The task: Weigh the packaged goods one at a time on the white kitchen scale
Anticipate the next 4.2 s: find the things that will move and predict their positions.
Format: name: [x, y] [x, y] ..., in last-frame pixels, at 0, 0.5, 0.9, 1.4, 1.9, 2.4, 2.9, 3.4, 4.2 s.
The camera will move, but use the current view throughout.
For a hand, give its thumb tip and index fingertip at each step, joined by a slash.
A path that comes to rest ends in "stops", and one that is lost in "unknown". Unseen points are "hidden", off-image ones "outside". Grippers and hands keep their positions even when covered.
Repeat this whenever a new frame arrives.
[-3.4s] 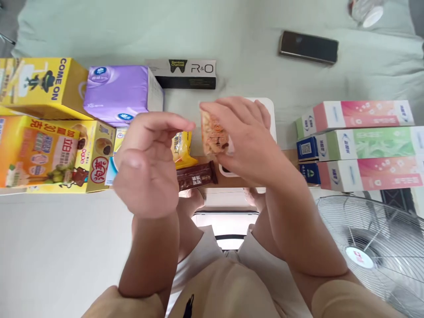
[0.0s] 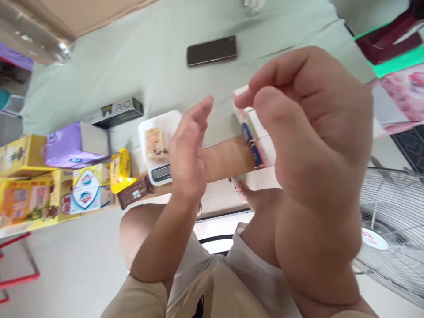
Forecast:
clear-wrapped orange snack cake: [155, 143] [146, 148] [187, 141] [221, 141] stops
yellow soap pouch: [121, 170] [121, 170] [121, 170] [121, 170] [121, 170] [119, 172] [146, 152] [161, 143] [154, 135]
right hand: [252, 95]/[249, 112] [154, 155]/[153, 139] [184, 157]/[180, 137] [169, 175]/[159, 164] [124, 190]/[122, 183] [126, 190]/[117, 183] [157, 167]/[141, 158] [175, 161]/[165, 144] [166, 168]/[159, 148]

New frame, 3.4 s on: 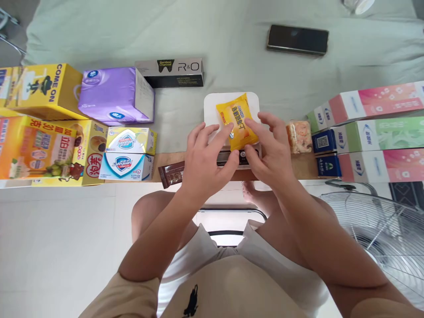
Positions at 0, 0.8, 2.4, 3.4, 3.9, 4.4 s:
yellow soap pouch: [237, 121] [240, 110] [314, 133] stops
brown chocolate snack bar: [172, 173] [172, 173] [172, 173] [177, 180] [242, 129] [233, 130]
left hand: [232, 151]/[230, 126] [242, 162]/[241, 129] [292, 144]/[296, 127] [109, 186]/[157, 173] [210, 125]/[218, 125] [189, 119]/[196, 117]
right hand: [251, 145]/[246, 123] [242, 151]/[236, 127] [284, 165]/[290, 142] [193, 177]/[185, 179] [245, 137]/[243, 128] [245, 143]/[245, 113]

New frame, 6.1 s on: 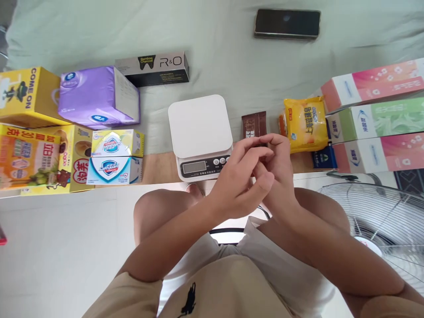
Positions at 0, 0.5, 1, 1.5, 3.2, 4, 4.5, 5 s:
brown chocolate snack bar: [254, 126] [250, 127] [268, 128] [271, 128] stops
yellow Safeguard soap box: [115, 143] [115, 143] [115, 143] [115, 143] [167, 130] [191, 132] [202, 123] [239, 103]
left hand: [272, 173]/[276, 160] [272, 172]/[275, 148] [258, 180]/[263, 154] [178, 178]/[193, 169] [139, 145]/[160, 140] [123, 159]/[156, 148] [184, 129]/[189, 122] [228, 91]/[223, 79]
right hand: [249, 158]/[256, 142] [241, 159]/[237, 142] [229, 161]/[238, 138] [186, 187]/[169, 167] [198, 166]/[187, 137] [220, 162]/[212, 144] [213, 154]/[213, 125] [244, 173]/[245, 142]

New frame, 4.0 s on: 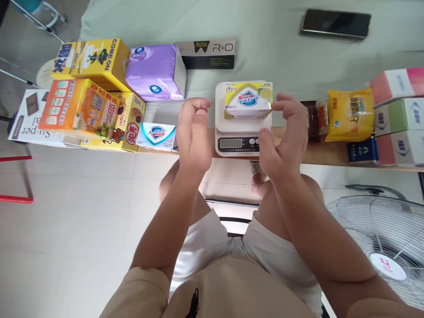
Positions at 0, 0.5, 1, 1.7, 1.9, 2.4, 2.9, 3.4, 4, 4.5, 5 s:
yellow Safeguard soap box: [248, 99] [255, 95] [284, 86] [312, 108] [307, 154] [325, 154] [329, 148] [330, 146] [336, 146] stops
left hand: [200, 105]/[212, 111] [248, 91]/[242, 94] [278, 73]/[277, 60] [299, 98]/[282, 94] [311, 159]/[282, 153] [326, 165]/[308, 152] [316, 157]/[304, 151] [314, 157]/[308, 152] [315, 158]/[314, 150] [211, 136]/[217, 145] [144, 142]/[143, 132]
right hand: [265, 132]/[268, 110] [254, 130]/[258, 103] [286, 146]/[292, 116] [314, 153]/[329, 127] [312, 167]/[319, 149] [323, 171]/[341, 145] [329, 171]/[324, 155] [325, 168]/[326, 157] [331, 169]/[331, 165] [282, 164]/[281, 168] [177, 170]/[167, 159]

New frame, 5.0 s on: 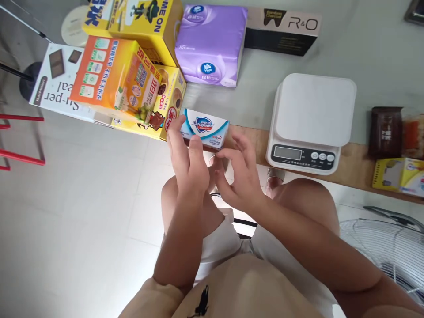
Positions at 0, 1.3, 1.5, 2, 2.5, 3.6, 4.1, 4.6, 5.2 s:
blue and white Safeguard soap box: [205, 129] [349, 114] [349, 114] [420, 117] outside outside outside outside outside
left hand: [194, 132]/[187, 117] [319, 146]/[292, 109] [314, 154]/[296, 118] [378, 198]/[393, 133] outside outside unknown
right hand: [221, 170]/[215, 157] [365, 156]/[383, 137] [354, 155]/[372, 136] [379, 175]/[416, 148] outside outside outside outside [351, 187]/[351, 190]

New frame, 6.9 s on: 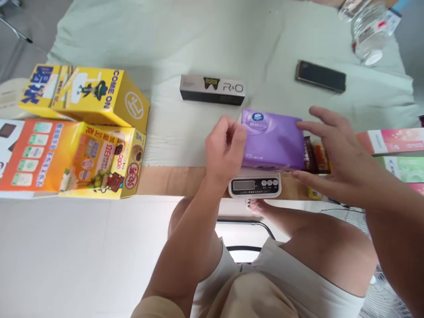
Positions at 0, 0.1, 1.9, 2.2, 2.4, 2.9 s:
purple tissue pack: [272, 140] [272, 141] outside outside outside hidden
left hand: [245, 122]/[236, 142] [249, 118]/[232, 146] outside outside outside [214, 111]/[220, 121]
right hand: [286, 171]/[287, 127] [290, 169]/[292, 127] outside unknown

